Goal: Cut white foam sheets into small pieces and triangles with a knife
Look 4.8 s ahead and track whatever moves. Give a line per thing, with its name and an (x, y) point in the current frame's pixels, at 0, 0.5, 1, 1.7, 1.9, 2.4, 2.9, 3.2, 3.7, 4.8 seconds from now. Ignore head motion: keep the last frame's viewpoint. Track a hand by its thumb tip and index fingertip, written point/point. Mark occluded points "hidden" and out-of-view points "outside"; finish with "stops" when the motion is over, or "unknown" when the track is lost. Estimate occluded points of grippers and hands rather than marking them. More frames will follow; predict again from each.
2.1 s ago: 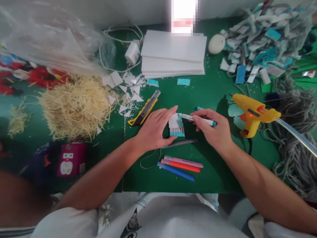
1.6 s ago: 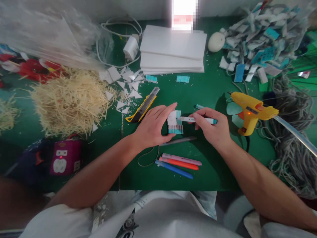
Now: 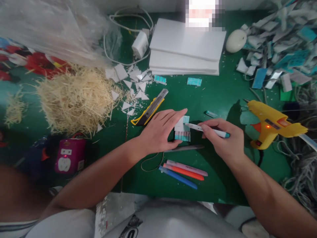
left hand: (179, 137)/(189, 110) (178, 138)/(189, 110) (180, 139)/(188, 106) stops
right hand: (201, 126)/(200, 130) (200, 122)/(199, 125) (201, 124)/(199, 128) (200, 122)/(200, 124) (200, 121)/(200, 124) (199, 126)/(199, 132) (201, 129)/(199, 134) (199, 129)/(200, 135) (198, 126)/(197, 131) (198, 127)/(200, 132)

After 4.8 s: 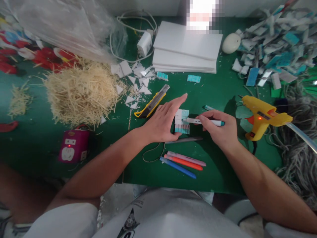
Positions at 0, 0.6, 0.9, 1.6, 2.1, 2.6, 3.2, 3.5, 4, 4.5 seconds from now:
right hand: (198, 117)/(199, 123) (197, 117)/(196, 122) (197, 115)/(195, 115) (198, 115)/(195, 116) (196, 120)/(195, 125) (196, 116)/(195, 119) (195, 118)/(194, 122) (196, 116)/(194, 117) stops

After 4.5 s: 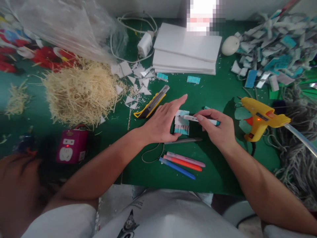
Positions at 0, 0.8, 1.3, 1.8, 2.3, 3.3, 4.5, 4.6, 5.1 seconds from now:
right hand: (195, 116)/(194, 119) (196, 116)/(196, 114) (196, 116)/(194, 114) (195, 117)/(193, 116) (195, 119)/(193, 118) (195, 123)/(193, 123) (194, 117)/(192, 116) (195, 116)/(194, 115) (197, 115)/(195, 114)

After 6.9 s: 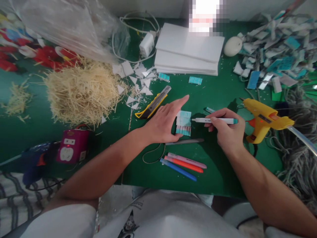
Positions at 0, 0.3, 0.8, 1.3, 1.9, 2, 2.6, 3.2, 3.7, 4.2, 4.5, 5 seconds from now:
white marker with teal end: (214, 120) (209, 117) (202, 118) (200, 119) (215, 110) (210, 111) (197, 124) (204, 121) (207, 111) (207, 109) (206, 110) (201, 112)
small white and teal foam piece with stripes: (184, 124) (184, 124) (183, 124) (183, 124) (183, 123) (182, 122) (180, 117) (182, 118) (187, 121) (190, 121) (191, 121) (187, 123)
left hand: (180, 133)/(189, 96) (180, 132)/(189, 96) (180, 133)/(188, 96) (181, 132)/(188, 97) (179, 132)/(189, 98) (178, 130)/(188, 96) (179, 127)/(179, 91) (182, 123)/(179, 90) (173, 126)/(189, 100) (175, 134)/(193, 105) (176, 133)/(195, 106) (179, 132)/(193, 99)
right hand: (207, 118)/(210, 121) (202, 114)/(204, 116) (197, 117)/(195, 117) (195, 119)/(192, 118) (207, 113)/(202, 107) (200, 121)/(196, 111) (191, 133)/(184, 124) (196, 129)/(191, 120) (195, 125)/(193, 114) (186, 130)/(193, 111) (187, 129)/(192, 111) (189, 133)/(188, 112)

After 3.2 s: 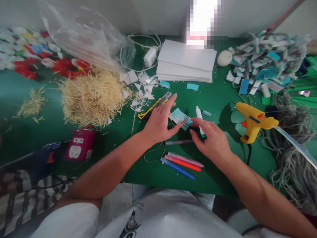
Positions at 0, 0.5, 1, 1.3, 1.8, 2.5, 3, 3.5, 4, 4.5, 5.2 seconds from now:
white marker with teal end: (201, 122) (203, 113) (203, 112) (202, 112) (198, 114) (196, 115) (204, 121) (203, 123) (203, 125) (203, 127) (202, 122)
small white and teal foam piece with stripes: (181, 119) (185, 122) (188, 122) (188, 122) (185, 124) (183, 125) (179, 122) stops
left hand: (180, 124)/(177, 95) (172, 127)/(186, 103) (174, 134)/(189, 107) (175, 133)/(191, 108) (178, 132)/(189, 103) (178, 134)/(190, 104) (174, 130)/(184, 102) stops
right hand: (194, 129)/(188, 121) (193, 126)/(190, 116) (184, 131)/(190, 113) (186, 130)/(189, 113) (187, 133)/(186, 114) (187, 133)/(185, 115) (202, 117)/(198, 119) (193, 120)/(194, 122) (192, 120)/(194, 124) (191, 121)/(194, 127) (193, 118)/(194, 122)

